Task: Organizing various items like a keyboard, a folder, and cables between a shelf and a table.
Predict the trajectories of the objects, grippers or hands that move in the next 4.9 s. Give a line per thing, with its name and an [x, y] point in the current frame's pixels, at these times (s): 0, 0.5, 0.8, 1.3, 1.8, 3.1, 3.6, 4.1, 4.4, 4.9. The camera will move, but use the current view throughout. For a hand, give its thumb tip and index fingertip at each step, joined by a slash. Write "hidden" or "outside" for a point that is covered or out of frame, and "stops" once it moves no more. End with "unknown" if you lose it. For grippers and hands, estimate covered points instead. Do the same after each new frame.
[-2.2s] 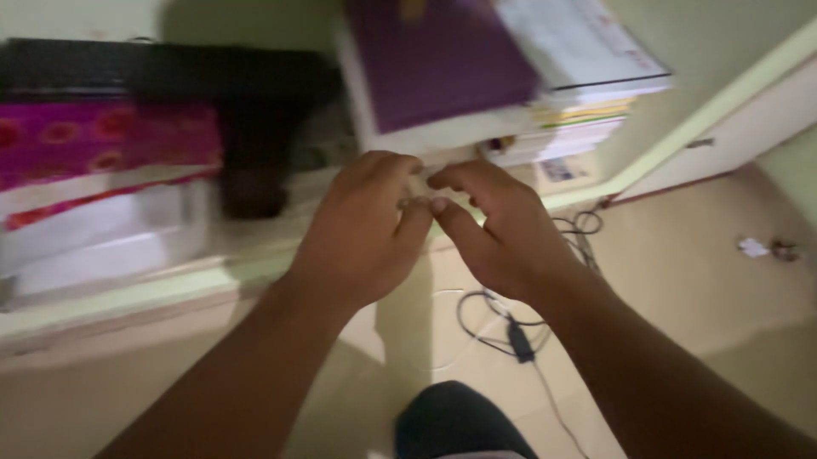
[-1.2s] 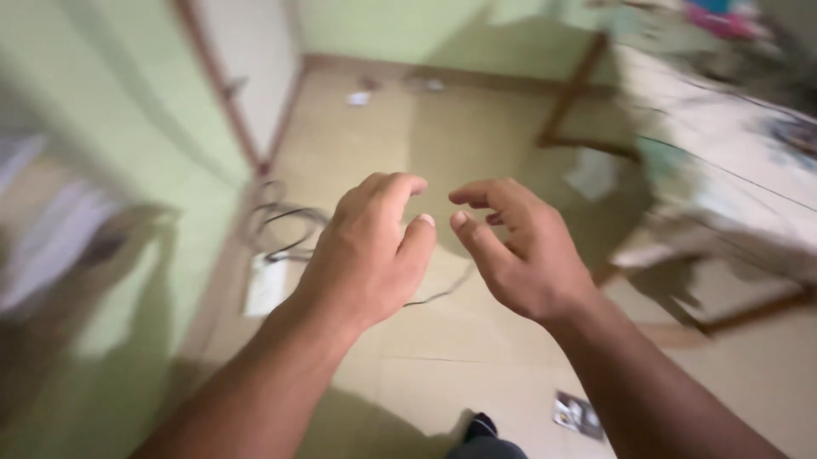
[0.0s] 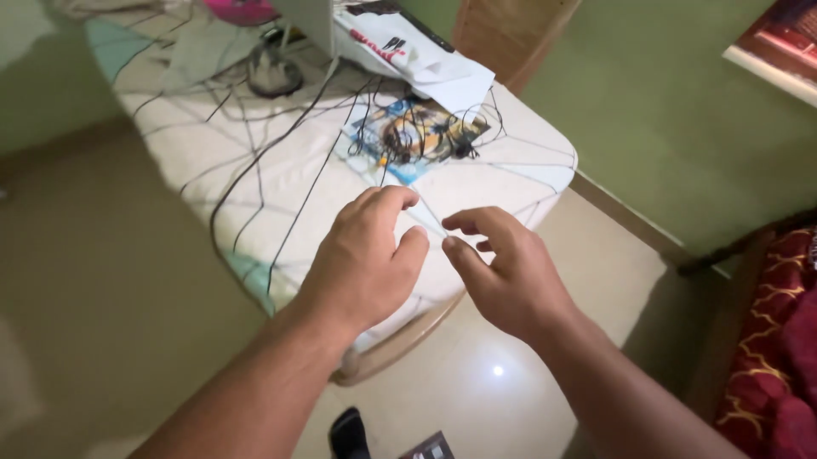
black earphones with yellow tie: [377, 138] [377, 138] [377, 138] [408, 144] [409, 152] [358, 161] [362, 165] stops
black clip-on microphone cable: [460, 135] [460, 135] [460, 135] [460, 135] [460, 135] [487, 141] [464, 166] [516, 112] [526, 122] [512, 137]
left hand: [416, 224]/[411, 194] [410, 125]/[401, 112] [413, 117]/[401, 109] [404, 118]/[388, 125] [422, 126]/[414, 126] [373, 124]/[367, 130] [375, 127]/[369, 133] stops
right hand: [448, 242]/[450, 223] [417, 157]/[421, 128] [412, 155]/[404, 110] [417, 136]/[418, 130] [442, 131]/[413, 107] [486, 121]/[480, 103] [459, 158]/[457, 136] [514, 82]/[508, 72] [528, 97]/[532, 100] [515, 155]/[518, 137]

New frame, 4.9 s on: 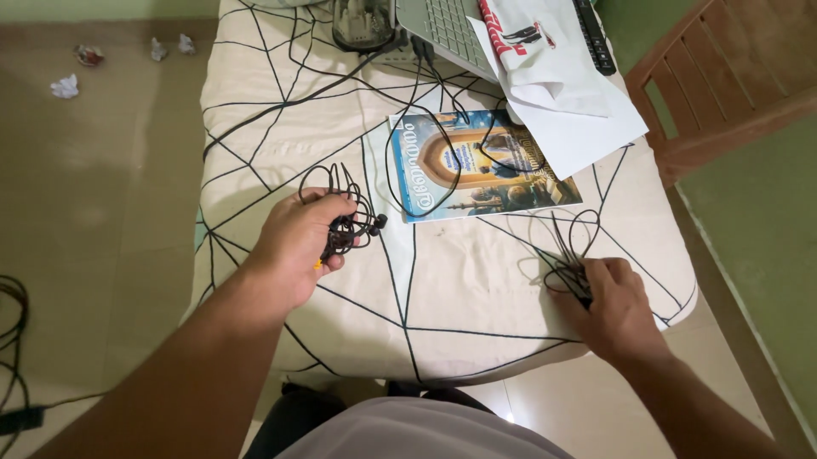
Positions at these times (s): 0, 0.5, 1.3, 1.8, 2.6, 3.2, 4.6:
black earphones with yellow tie: [345, 223] [330, 226] [290, 256] [98, 336] outside outside hidden
black clip-on microphone cable: [569, 265] [560, 260] [513, 276] [212, 298] outside hidden hidden
left hand: [349, 202]/[343, 205] [334, 203]/[327, 207] [291, 232]/[284, 236] [84, 314]/[78, 318] outside unknown
right hand: [554, 297]/[578, 271] [563, 282]/[572, 282] [508, 251]/[503, 263] [258, 240]/[276, 264] outside outside unknown

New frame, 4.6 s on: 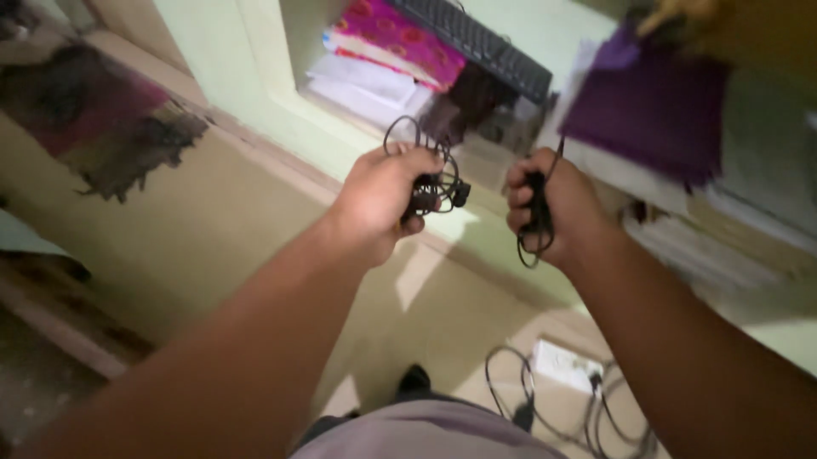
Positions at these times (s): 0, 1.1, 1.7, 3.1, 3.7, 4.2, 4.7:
black earphones with yellow tie: [430, 184] [353, 55] [345, 53] hidden outside outside outside
black clip-on microphone cable: [536, 212] [352, 15] [365, 4] hidden hidden hidden hidden
left hand: [435, 163]/[429, 165] [362, 26]/[360, 32] [351, 21]/[348, 31] outside outside outside [359, 12]/outside
right hand: [527, 164]/[523, 174] [494, 64]/[467, 65] [471, 50]/[453, 41] outside/[436, 18] [454, 54]/[453, 46] [491, 28]/[483, 34] [413, 38]/[434, 21]

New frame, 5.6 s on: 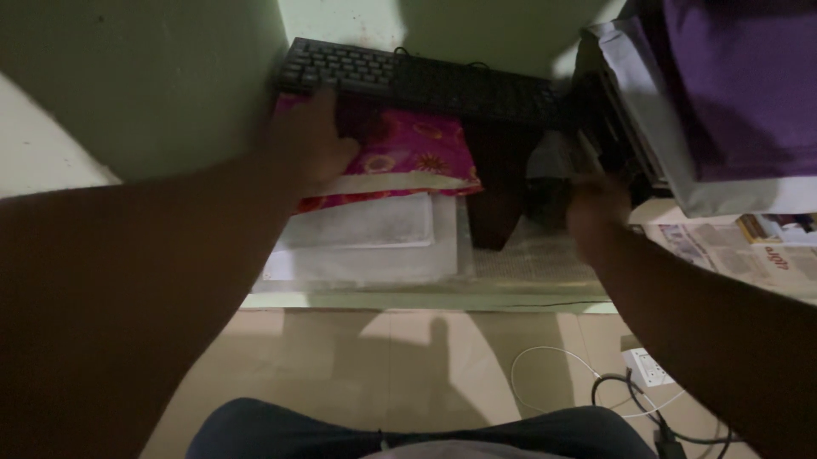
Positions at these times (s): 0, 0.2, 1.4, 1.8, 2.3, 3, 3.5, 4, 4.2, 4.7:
black earphones with yellow tie: [361, 122] [361, 124] [353, 121] [462, 118] [550, 218] [522, 248] [539, 243] [529, 242] stops
left hand: [354, 147]/[329, 111] [353, 147]/[331, 119] [342, 128]/[329, 110] [457, 118]/[456, 95] [534, 205]/[542, 179] [506, 253]/[500, 249] [508, 257]/[495, 254] [521, 243]/[507, 213] [527, 233]/[509, 195] [517, 239]/[499, 195]
right hand: [567, 185]/[569, 181] [550, 186]/[561, 157] [560, 207]/[560, 204] [556, 188]/[524, 200] [561, 181]/[539, 174] [511, 260]/[527, 225] [547, 260]/[544, 237] [552, 244]/[559, 234] [550, 236]/[558, 220] [536, 222]/[552, 195]

